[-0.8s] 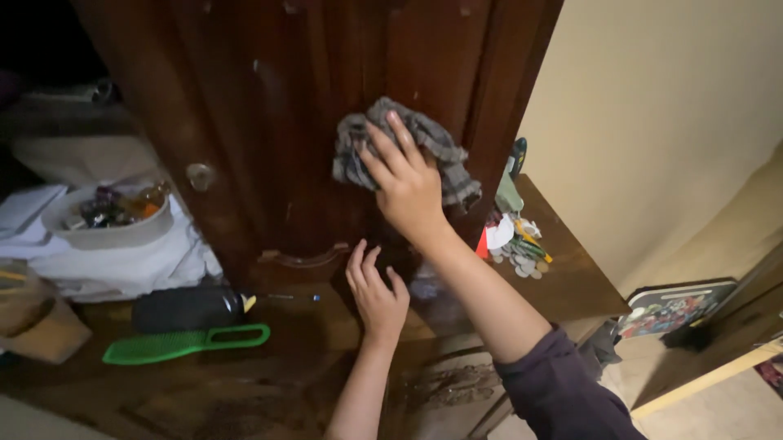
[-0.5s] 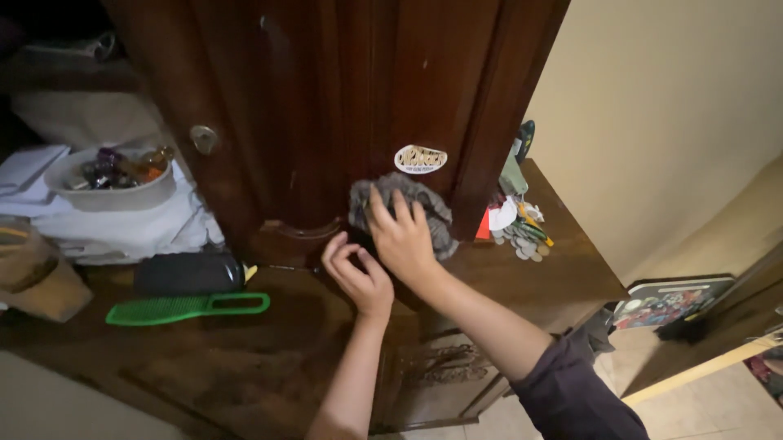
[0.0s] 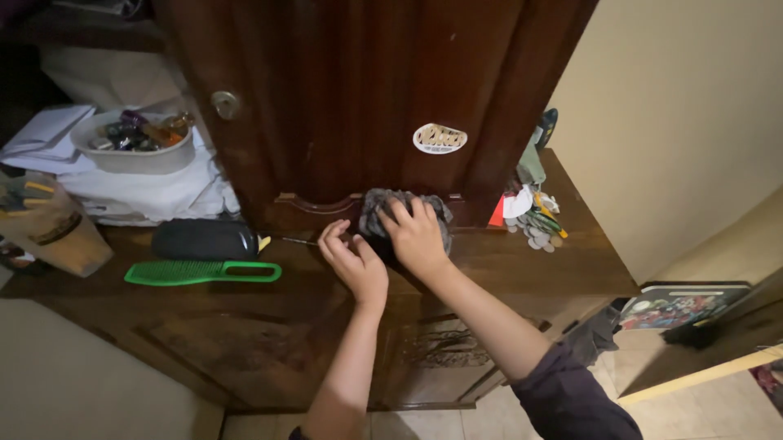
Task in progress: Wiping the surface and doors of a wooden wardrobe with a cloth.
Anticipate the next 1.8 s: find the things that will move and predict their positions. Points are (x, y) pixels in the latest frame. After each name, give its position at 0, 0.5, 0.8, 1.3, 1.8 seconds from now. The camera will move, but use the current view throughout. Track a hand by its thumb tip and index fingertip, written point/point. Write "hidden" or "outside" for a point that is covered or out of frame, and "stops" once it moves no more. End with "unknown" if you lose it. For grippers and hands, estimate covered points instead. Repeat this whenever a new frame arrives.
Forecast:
gray cloth: (405, 220) (334, 238) (291, 234) (257, 183) (217, 112)
left hand: (355, 236)/(347, 223) (290, 249)/(278, 237) (271, 262)/(250, 251) (260, 257)/(242, 240) (271, 245)/(249, 228)
right hand: (390, 228)/(381, 208) (307, 250)/(298, 230) (268, 246)/(257, 222) (238, 192)/(222, 171) (233, 136)/(192, 96)

